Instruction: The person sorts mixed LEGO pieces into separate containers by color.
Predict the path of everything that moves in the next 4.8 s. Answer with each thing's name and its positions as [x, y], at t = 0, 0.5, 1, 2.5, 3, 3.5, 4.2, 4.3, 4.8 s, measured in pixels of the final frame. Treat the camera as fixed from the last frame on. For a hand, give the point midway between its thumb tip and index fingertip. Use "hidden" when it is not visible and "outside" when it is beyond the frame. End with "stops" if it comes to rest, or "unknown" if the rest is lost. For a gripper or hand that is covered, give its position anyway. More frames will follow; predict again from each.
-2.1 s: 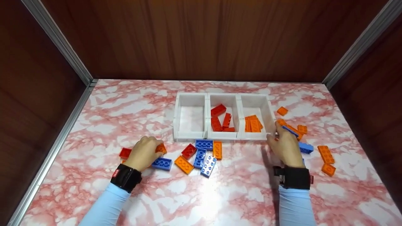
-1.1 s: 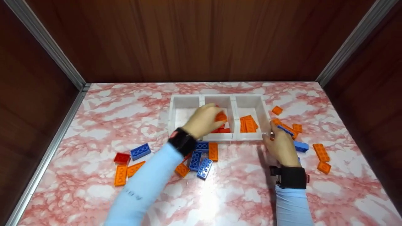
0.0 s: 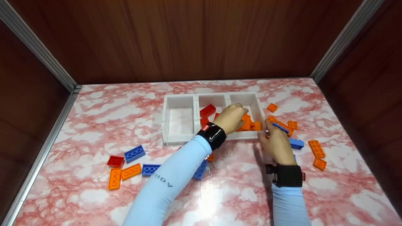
orange 2x4 brick: [115, 179] [115, 179] hidden [116, 177] [127, 161] [216, 123] [249, 125] [247, 126] [244, 126]
left hand: [247, 115] [219, 125] [155, 145] [119, 171] [133, 158] [218, 124] [247, 120] [245, 121] [216, 121]

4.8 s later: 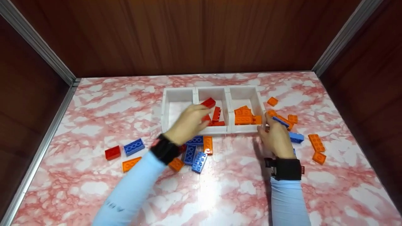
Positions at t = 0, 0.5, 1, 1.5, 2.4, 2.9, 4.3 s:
orange 2x4 brick: [131, 164] [132, 164] [132, 163] [132, 165] [166, 131] [215, 108] [239, 103]
left hand: [215, 114] [166, 139] [142, 156] [137, 163] [173, 130] [221, 107] [217, 91]

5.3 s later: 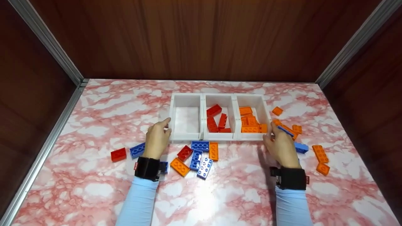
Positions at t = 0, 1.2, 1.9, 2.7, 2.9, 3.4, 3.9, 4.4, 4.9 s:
blue 2x4 brick: [301, 148] [301, 148] [296, 146] [255, 122] [217, 120] [185, 129] [188, 118] stops
left hand: [174, 121] [174, 121] [175, 121] [174, 124] [175, 125] [175, 129] stops
right hand: [270, 126] [271, 126] [301, 141] [258, 121] [220, 121] [193, 124] [216, 124] [275, 143] [289, 147]

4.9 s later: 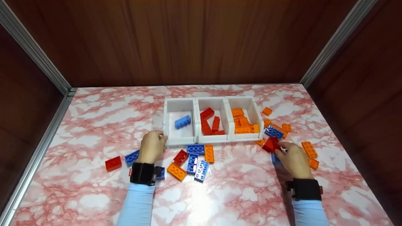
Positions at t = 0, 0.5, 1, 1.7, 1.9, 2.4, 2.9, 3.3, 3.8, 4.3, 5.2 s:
red 2x4 brick: [276, 144] [276, 145] [279, 138] [218, 119] [209, 124] stops
small red brick: [268, 146] [268, 146] [268, 146] [268, 146] [268, 146] [268, 146] [268, 146] [268, 146] [268, 145] [262, 124] [218, 113]
right hand: [280, 145] [277, 145] [282, 139] [222, 122] [214, 122] [219, 120] [267, 132] [270, 141] [267, 141] [261, 120] [220, 105]

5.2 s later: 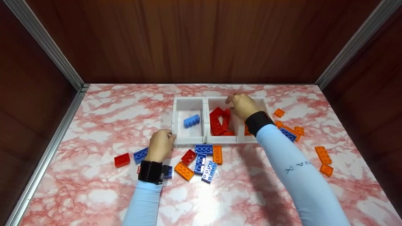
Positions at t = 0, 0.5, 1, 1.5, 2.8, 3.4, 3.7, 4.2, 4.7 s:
small orange piece: [271, 146] [271, 146] [271, 146] [272, 145] [258, 115] [252, 118] [254, 122] stops
right hand: [231, 105] [247, 93] [287, 126] [274, 139] [260, 115] [252, 110] [266, 109] [290, 123] [300, 132]

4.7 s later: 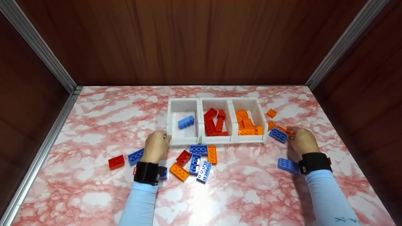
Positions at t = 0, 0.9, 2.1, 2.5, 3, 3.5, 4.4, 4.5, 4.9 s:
flat orange plate: [284, 131] [289, 128] [247, 117] stops
flat orange plate: [314, 152] [314, 152] [314, 152] [314, 152] [314, 152] [314, 152] [312, 152] [311, 149] [297, 127]
right hand: [292, 131] [293, 129] [250, 114] [261, 106] [302, 119] [316, 142] [316, 150] [315, 147] [300, 125]

